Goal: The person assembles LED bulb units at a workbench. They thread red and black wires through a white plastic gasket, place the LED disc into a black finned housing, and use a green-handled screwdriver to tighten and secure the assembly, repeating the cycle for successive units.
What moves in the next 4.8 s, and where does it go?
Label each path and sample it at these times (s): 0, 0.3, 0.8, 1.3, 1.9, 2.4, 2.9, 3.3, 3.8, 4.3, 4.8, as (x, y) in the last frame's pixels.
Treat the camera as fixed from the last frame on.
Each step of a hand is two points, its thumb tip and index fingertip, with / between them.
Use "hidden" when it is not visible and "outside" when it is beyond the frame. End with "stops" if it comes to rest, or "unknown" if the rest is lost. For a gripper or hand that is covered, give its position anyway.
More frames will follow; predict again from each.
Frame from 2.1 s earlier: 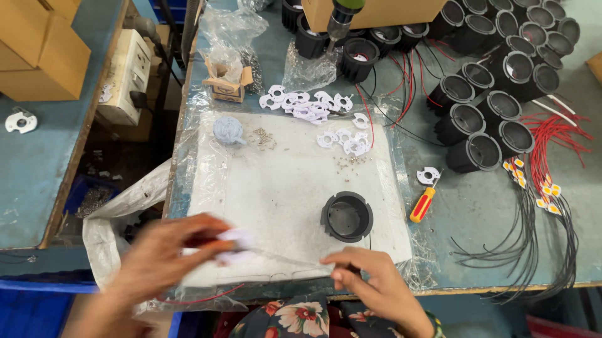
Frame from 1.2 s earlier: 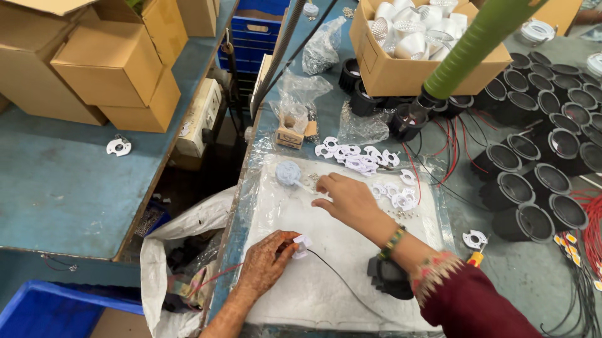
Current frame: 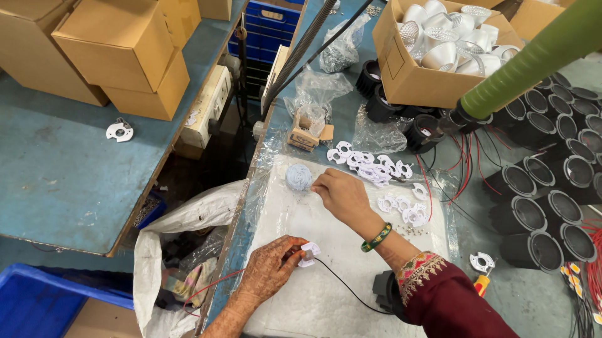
white LED holder disc with red and black wires: (309, 253) (310, 252) (307, 259) (306, 258) (305, 255) (303, 249) (302, 246) (301, 246) (297, 250) stops
thin paste applicator stick: (309, 187) (312, 182) (309, 178) (308, 175) (311, 166) (310, 164) (311, 162) (311, 160) (304, 162) stops
left hand: (303, 254)/(304, 244) (305, 252)/(305, 243) (301, 259)/(302, 249) (301, 260)/(301, 250) (299, 255)/(300, 245) (298, 249)/(299, 238) (297, 245)/(297, 238) (295, 247)/(297, 236) (291, 251)/(291, 241) stops
right hand: (314, 188)/(317, 189) (318, 182)/(319, 186) (321, 172)/(319, 175) (318, 177)/(316, 171) (322, 168)/(322, 161) (322, 166)/(319, 165) (319, 166)/(318, 163) (317, 166)/(318, 163) (313, 173)/(313, 170) (314, 173)/(314, 167) (318, 172)/(316, 166)

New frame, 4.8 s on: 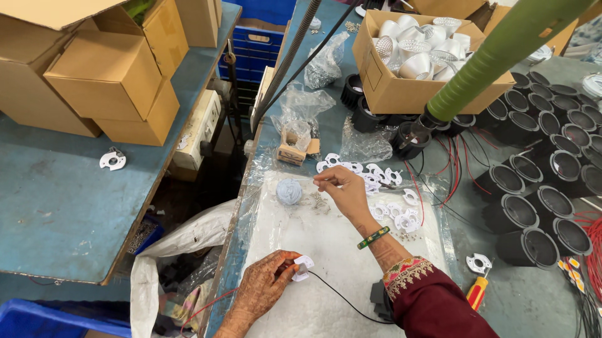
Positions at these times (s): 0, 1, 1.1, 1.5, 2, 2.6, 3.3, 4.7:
white LED holder disc with red and black wires: (302, 268) (298, 244) (297, 244) (293, 240) (292, 237) (292, 237) (297, 241) (301, 238)
thin paste applicator stick: (304, 179) (316, 172) (319, 179) (315, 223) (305, 229) (302, 233) (306, 234) (313, 236)
left hand: (296, 269)/(297, 259) (291, 244)/(294, 238) (289, 242)/(293, 238) (285, 236)/(290, 231) (282, 232)/(289, 230) (283, 234)/(289, 228) (288, 238)/(294, 231) (291, 235)/(297, 228)
right hand: (320, 184)/(319, 178) (331, 175)/(328, 172) (333, 181)/(331, 178) (332, 221)/(329, 218) (321, 226)/(319, 222) (319, 231)/(314, 227) (319, 231)/(315, 223) (336, 237)/(332, 232)

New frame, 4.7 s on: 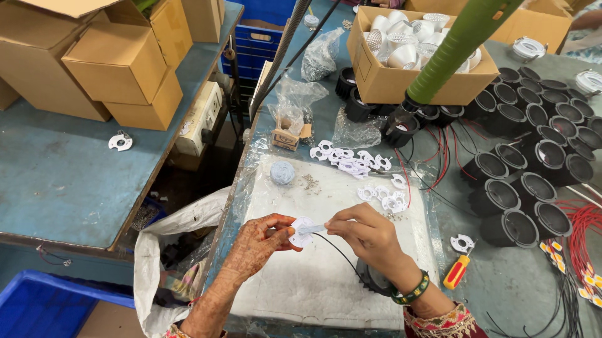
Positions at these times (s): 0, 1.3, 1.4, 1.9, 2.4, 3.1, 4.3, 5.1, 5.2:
white LED holder disc with red and black wires: (301, 232) (307, 236) (307, 236) (310, 239) (304, 257) (321, 275) (319, 267) (346, 284) (351, 288)
thin paste applicator stick: (312, 229) (320, 230) (322, 230) (324, 236) (328, 192) (303, 187) (299, 182) hidden hidden
left hand: (291, 229)/(297, 223) (300, 232)/(305, 229) (299, 230)/(305, 229) (302, 236)/(307, 232) (294, 255)/(299, 250) (312, 271)/(318, 269) (310, 265)/(315, 261) (333, 278)/(340, 275) (339, 282)/(347, 277)
right hand: (334, 230)/(330, 225) (340, 230)/(336, 224) (342, 231)/(338, 224) (342, 240)/(335, 234) (346, 196)/(343, 188) (314, 194)/(311, 192) (314, 189)/(307, 188) (372, 298)/(365, 284) (373, 301)/(367, 292)

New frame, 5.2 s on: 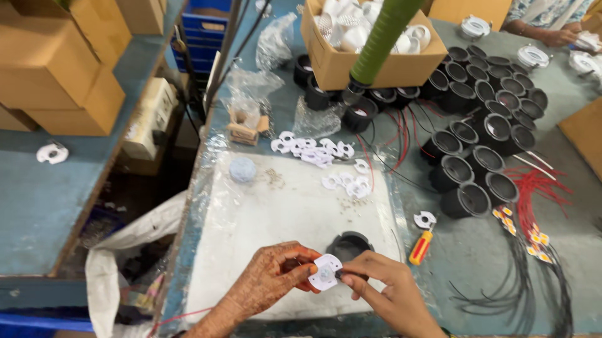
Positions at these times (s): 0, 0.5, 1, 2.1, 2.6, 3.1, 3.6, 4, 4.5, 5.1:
white LED holder disc with red and black wires: (325, 272) (328, 277) (327, 287) (320, 267) (310, 278) (313, 274) (331, 274) (312, 300) (305, 316) (307, 328)
black finned housing: (349, 252) (349, 252) (349, 252) (349, 252) (349, 252) (349, 252) (359, 271) (349, 295) stops
left hand: (313, 268)/(321, 262) (317, 277)/(324, 267) (308, 290)/(318, 279) (299, 280)/(305, 275) (290, 298)/(297, 284) (293, 293)/(302, 286) (312, 288)/(324, 284) (292, 324)/(304, 314) outside/(305, 325) outside/(306, 337)
right hand: (347, 281)/(341, 273) (342, 283)/(338, 280) (342, 297)/(339, 292) (337, 275)/(328, 268) (326, 288)/(320, 278) (348, 332)/(346, 318) (308, 296)/(338, 256) (301, 331)/(318, 279) outside/(312, 290) outside/(315, 297)

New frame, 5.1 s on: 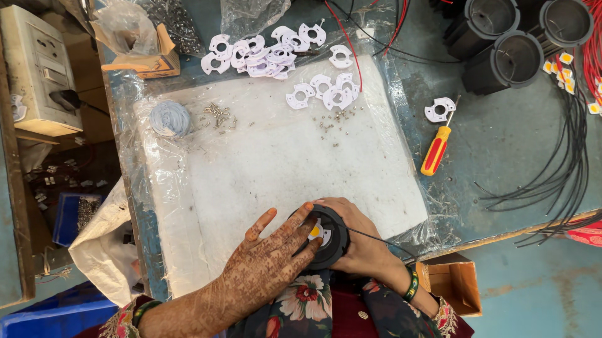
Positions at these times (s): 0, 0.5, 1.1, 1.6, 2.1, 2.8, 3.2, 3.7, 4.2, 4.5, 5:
white LED holder disc with red and black wires: (318, 232) (320, 235) (322, 235) (324, 232) (326, 217) (328, 215) (328, 216) (333, 203) (337, 198) (331, 204) (332, 205)
black finned housing: (321, 238) (321, 239) (322, 240) (325, 240) (318, 228) (316, 228) (316, 229) (325, 218) (329, 212) (324, 216) (322, 219)
green electric screwdriver: outside outside outside outside outside outside outside outside outside (463, 47) (433, 68)
left hand: (298, 263)/(318, 241) (295, 265)/(320, 245) (302, 262)/(318, 250) (305, 261)/(324, 242) (304, 245)/(323, 231) (310, 246)/(325, 230) (307, 242)/(325, 229) (316, 237)/(327, 217) (315, 219)/(334, 211) (309, 222)/(330, 216) (309, 227)/(331, 218)
right hand: (313, 257)/(318, 205) (317, 259)/(320, 204) (320, 258)/(324, 205) (342, 291)/(349, 223) outside/(415, 319) outside/(434, 285) outside/(437, 244) outside outside (490, 74)/(415, 49) (451, 94)/(395, 64)

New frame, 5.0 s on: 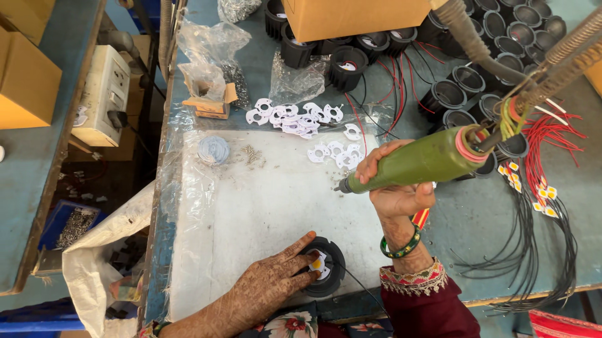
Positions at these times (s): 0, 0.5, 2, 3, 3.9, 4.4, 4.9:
white LED holder disc with red and black wires: (318, 264) (318, 265) (326, 258) (328, 259) (333, 256) (328, 255) (319, 256)
black finned housing: (319, 267) (319, 267) (328, 260) (331, 260) (337, 257) (330, 257) (322, 257)
green electric screwdriver: (417, 161) (421, 157) (478, 238) (471, 243) (466, 254) (502, 162) (446, 144)
left hand: (293, 282)/(315, 277) (291, 282)/(315, 277) (303, 277)/(324, 270) (305, 279)/(326, 271) (315, 278)/(330, 268) (307, 277)/(326, 266) (296, 275)/(316, 268)
right hand: (428, 182)/(387, 153) (431, 179)/(389, 150) (532, 282)/(429, 233) (510, 285)/(418, 235) (503, 302)/(409, 244) (538, 193)/(460, 160) (467, 162)/(415, 139)

